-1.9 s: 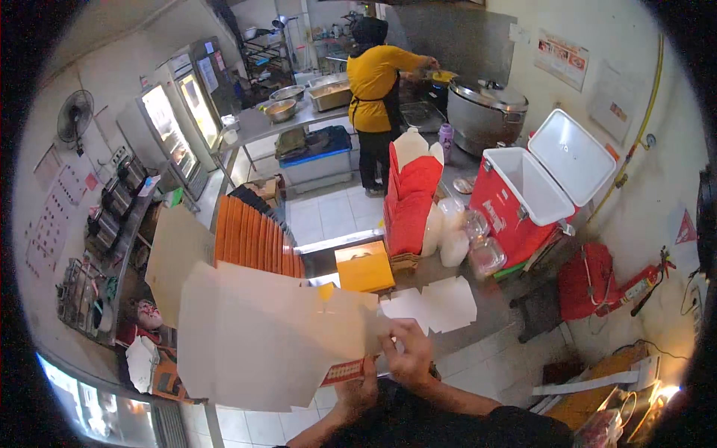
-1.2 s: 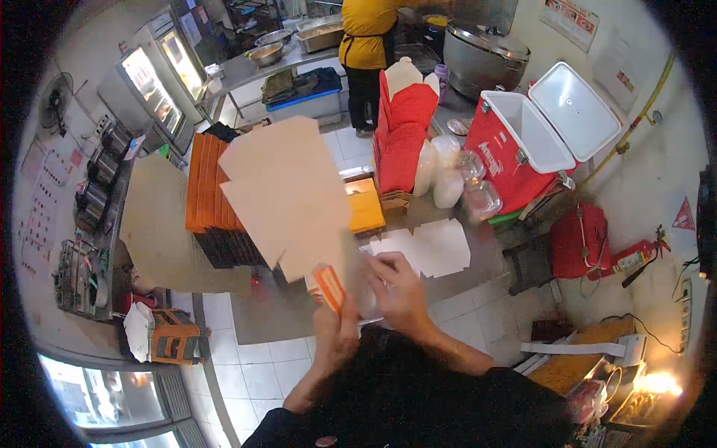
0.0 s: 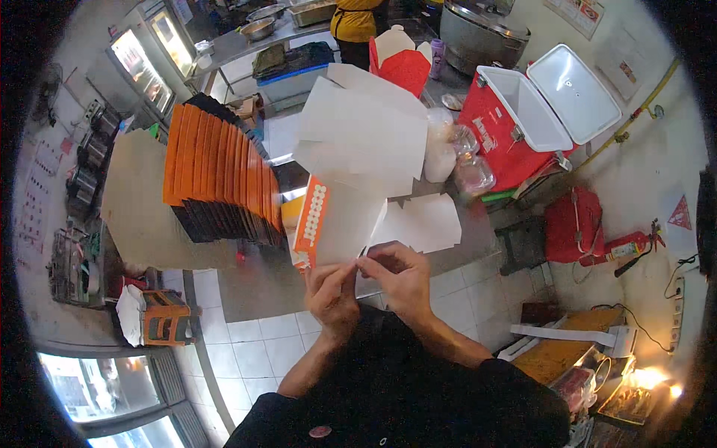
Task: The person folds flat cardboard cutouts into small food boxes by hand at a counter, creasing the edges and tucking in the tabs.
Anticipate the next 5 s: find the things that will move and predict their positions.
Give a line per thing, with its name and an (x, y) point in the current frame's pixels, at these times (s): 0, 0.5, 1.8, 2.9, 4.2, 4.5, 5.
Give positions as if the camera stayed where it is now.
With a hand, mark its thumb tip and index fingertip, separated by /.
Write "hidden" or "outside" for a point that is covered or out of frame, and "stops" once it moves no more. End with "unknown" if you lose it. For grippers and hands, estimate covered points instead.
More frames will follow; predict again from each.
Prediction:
printed cardboard food box: (356, 168) (410, 223) (479, 409) (465, 442) (423, 430) (484, 404) (499, 382)
left hand: (355, 269)/(350, 263) (348, 282)/(345, 272) (475, 413)/(472, 409) (438, 445)/(453, 443) (432, 423)/(441, 417) (458, 424)/(462, 410) (474, 408)/(488, 404)
right hand: (362, 261)/(367, 257) (435, 232)/(441, 219) (482, 422)/(487, 421) outside (442, 436)/(449, 432) (461, 436)/(467, 433) (510, 405)/(510, 396)

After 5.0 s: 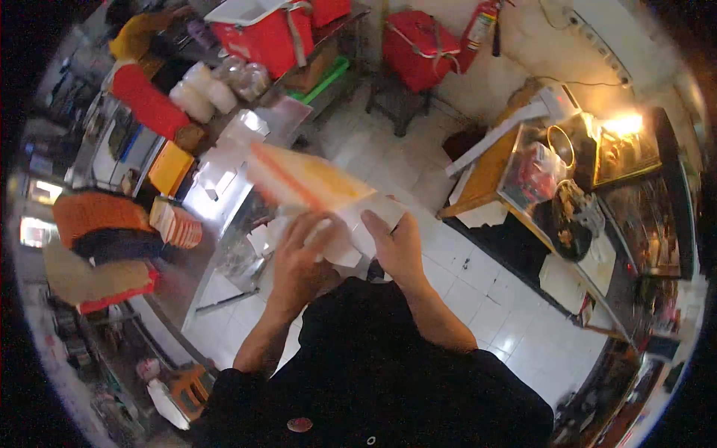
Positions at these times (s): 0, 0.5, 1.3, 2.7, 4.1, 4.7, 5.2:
printed cardboard food box: (319, 196) (226, 229) (163, 171) (165, 240) (172, 216) (183, 192) (182, 217)
left hand: (326, 245)/(334, 228) (257, 217)/(249, 209) (196, 191)/(195, 180) (191, 220)/(190, 215) (173, 227)/(158, 225) (172, 216)/(159, 206) (210, 226)/(201, 221)
right hand: (368, 213)/(369, 206) (276, 214)/(283, 206) (197, 186)/(195, 180) (179, 208)/(177, 202) (184, 197)/(180, 188) (196, 188)/(192, 179) (181, 203)/(175, 190)

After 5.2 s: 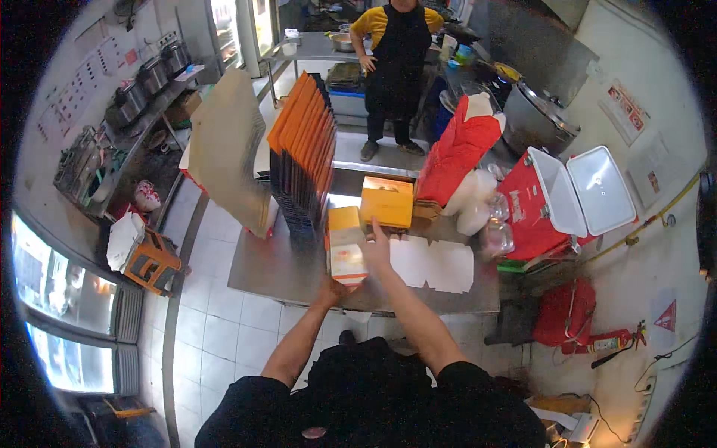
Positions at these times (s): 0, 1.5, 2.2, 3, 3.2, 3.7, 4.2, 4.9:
printed cardboard food box: (347, 243) (346, 258) (346, 253) (346, 245) stops
printed cardboard food box: (429, 264) (429, 264) (429, 264) (441, 262) (430, 269) (417, 273) (431, 262) (420, 260)
flat white cardboard cutouts: hidden hidden hidden hidden hidden (439, 268) (397, 264) (393, 259)
left hand: (358, 282)/(353, 266) (338, 268)/(338, 260) (360, 265)/(347, 240) (395, 278)/(392, 275) (397, 268)/(406, 271) (399, 275)/(402, 269) (405, 271)/(397, 257) (381, 269)/(381, 268)
right hand: (364, 239)/(370, 222) (362, 257)/(362, 242) (366, 262)/(373, 249) (411, 273)/(412, 274) (404, 283)/(408, 278) (409, 287)/(409, 277) (422, 270)/(423, 277) (445, 284)/(452, 276)

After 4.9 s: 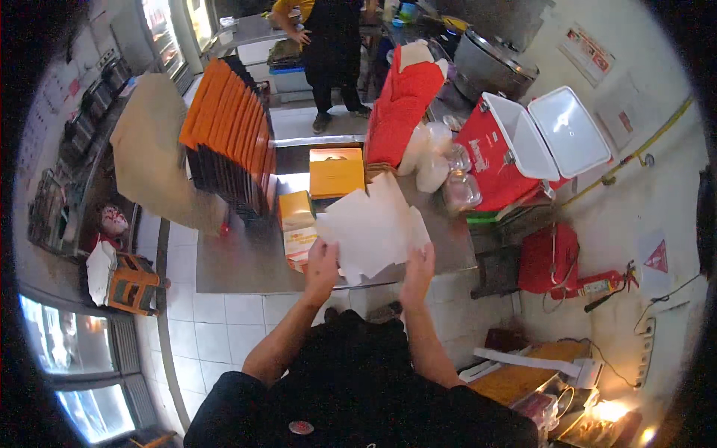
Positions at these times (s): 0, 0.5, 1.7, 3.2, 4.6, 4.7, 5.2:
printed cardboard food box: (372, 230) (389, 236) (362, 243) (402, 190) (305, 216) (306, 220) (322, 207)
flat white cardboard cutouts: (380, 233) (410, 230) stops
left hand: (337, 245)/(338, 243) (337, 258)/(334, 245) (361, 267)/(363, 245) (363, 258)/(356, 246) (370, 268)/(373, 252) stops
right hand: (410, 249)/(416, 240) (430, 245)/(436, 238) (402, 268)/(406, 260) (407, 263)/(410, 259) (394, 274)/(394, 263) stops

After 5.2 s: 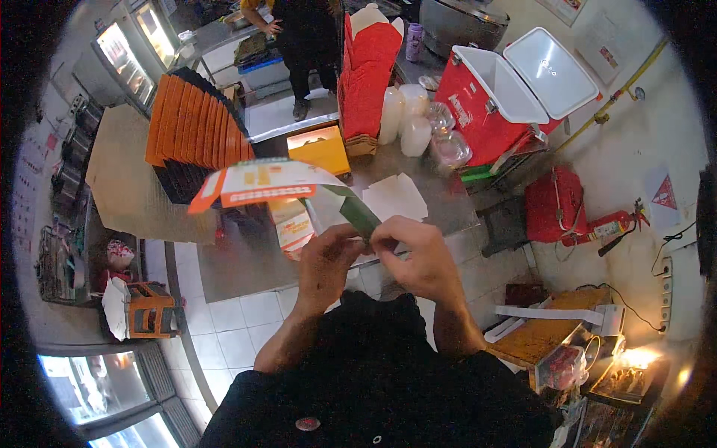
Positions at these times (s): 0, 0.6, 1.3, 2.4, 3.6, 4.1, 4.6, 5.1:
printed cardboard food box: (294, 193) (360, 184) (305, 225) (380, 247) (320, 221) (330, 252) (323, 242) (373, 244)
left hand: (360, 244)/(360, 229) (366, 257)/(367, 227) (348, 240)/(336, 225) (334, 265)/(357, 260) (352, 252)/(352, 236) (344, 253)/(340, 234) (339, 247)/(336, 232) (333, 270)/(331, 256)
right hand: (382, 249)/(380, 240) (376, 236)/(374, 212) (388, 243)/(386, 232) (416, 208)/(403, 206) (373, 228)/(380, 226) (360, 254)/(360, 242) (354, 252)/(347, 243) (401, 230)/(401, 218)

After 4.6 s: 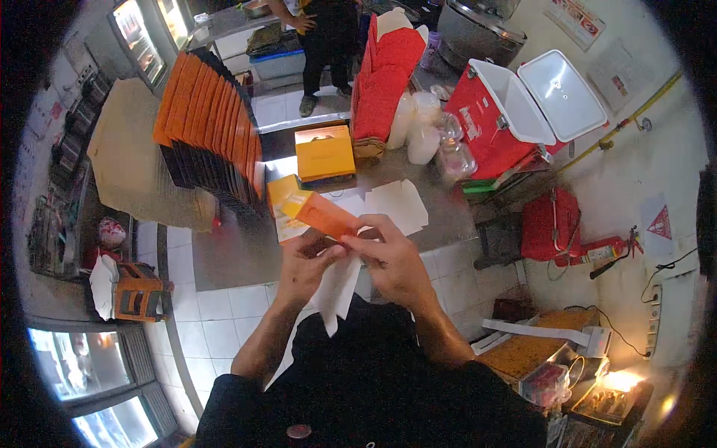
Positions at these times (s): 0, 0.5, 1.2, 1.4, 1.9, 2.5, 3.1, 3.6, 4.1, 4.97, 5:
printed cardboard food box: (327, 241) (376, 247) (389, 298) (405, 319) (466, 358) (459, 372) (457, 389) (442, 376) (456, 352) (463, 313) (464, 313)
left hand: (342, 248)/(341, 232) (335, 271)/(335, 257) (379, 281)/(372, 253) (397, 291)/(393, 261) (457, 340)/(458, 325) (440, 366)/(437, 361) (473, 379)/(471, 376) (475, 377)/(474, 361) (456, 367)/(456, 350) (447, 373)/(465, 364) (449, 373)/(465, 363)
right hand: (359, 254)/(352, 245) (405, 236)/(405, 224) (406, 284)/(411, 266) (419, 300)/(431, 274) (489, 338)/(494, 320) (465, 387)/(464, 381) (496, 386)/(502, 386) (481, 380)/(489, 375) (479, 377)/(483, 375) (472, 345)/(469, 333) (475, 344)/(470, 333)

